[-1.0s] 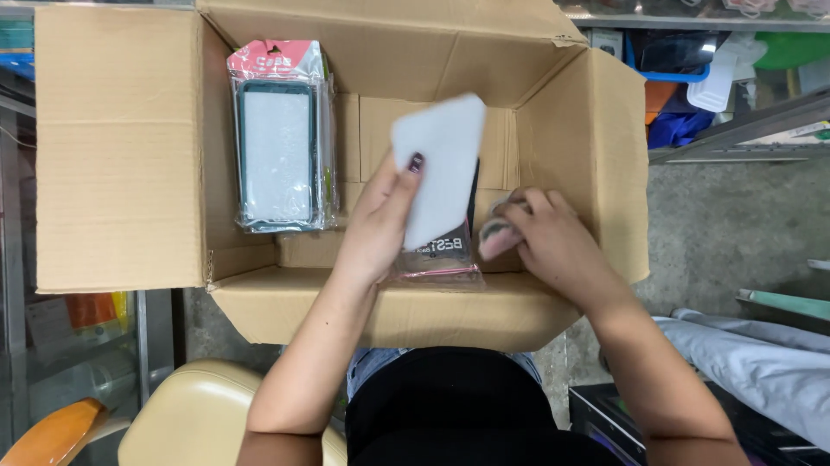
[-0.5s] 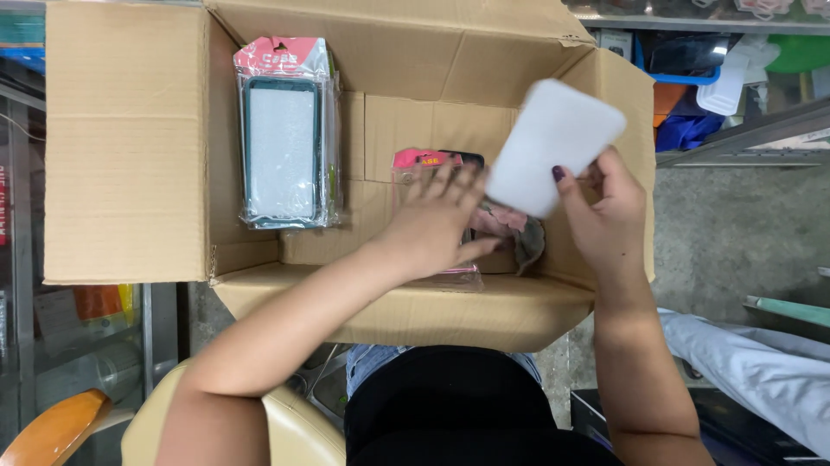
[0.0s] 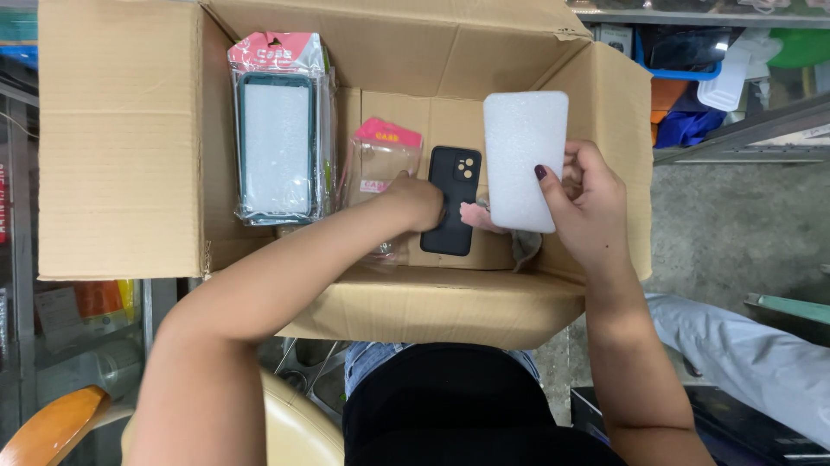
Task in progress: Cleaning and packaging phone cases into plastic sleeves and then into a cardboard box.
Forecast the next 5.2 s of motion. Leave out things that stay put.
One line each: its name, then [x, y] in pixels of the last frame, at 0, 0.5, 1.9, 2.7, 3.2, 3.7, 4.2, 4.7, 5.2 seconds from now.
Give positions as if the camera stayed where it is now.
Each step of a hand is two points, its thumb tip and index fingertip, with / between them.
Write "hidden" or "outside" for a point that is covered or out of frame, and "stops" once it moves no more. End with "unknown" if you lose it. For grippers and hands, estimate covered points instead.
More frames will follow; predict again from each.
white foam insert: [525, 160] [551, 151] [488, 181] [506, 131] [555, 150] [581, 145] [508, 136] [581, 84] [513, 296]
black phone case: [451, 201] [451, 193] [484, 202] [506, 146] [565, 160] [588, 156] [506, 153] [573, 103] [507, 308]
clear plastic sleeve with pink header: [381, 188] [369, 156] [369, 156] [410, 166] [425, 164] [437, 143] [453, 120] [480, 106] [459, 98]
left hand: [441, 218]/[425, 213] [432, 180]/[429, 171] [436, 190]/[445, 156] [391, 137]/[387, 122] [410, 148]/[379, 121] [433, 117]/[428, 106] [428, 112]/[404, 69] [431, 223]/[439, 186] [428, 205]/[424, 194]
right hand: [543, 170]/[551, 153] [566, 170]/[578, 145] [526, 181]/[534, 156] [538, 124]/[535, 123] [594, 150]/[585, 137] [614, 150]/[592, 134] [544, 134]/[535, 121] [607, 101]/[596, 80] [545, 274]/[531, 248]

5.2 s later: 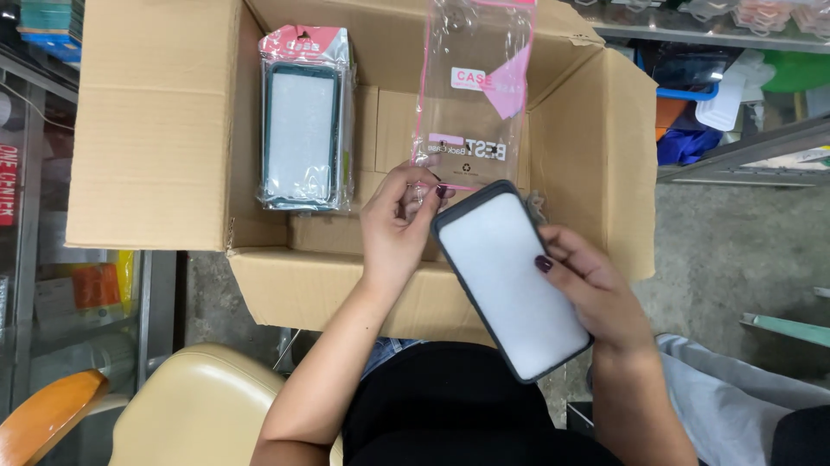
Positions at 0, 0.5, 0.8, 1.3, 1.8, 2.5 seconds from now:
white foam insert: [514, 285] [504, 287] [516, 273] [519, 264] [515, 255] [486, 266]
black phone case: [511, 281] [502, 285] [515, 271] [517, 264] [513, 253] [486, 265]
clear plastic sleeve with pink header: [472, 91] [449, 97] [428, 90] [414, 82] [432, 101] [421, 116]
left hand: [436, 191]/[433, 180] [441, 194]/[428, 186] [452, 207]/[439, 203] [442, 235]/[441, 177] [451, 253]/[455, 175] [416, 191]/[445, 140]
right hand: [545, 264]/[532, 239] [524, 266]/[511, 247] [539, 252]/[526, 234] [547, 241]/[532, 224] [547, 244]/[539, 223] [517, 251]/[527, 226]

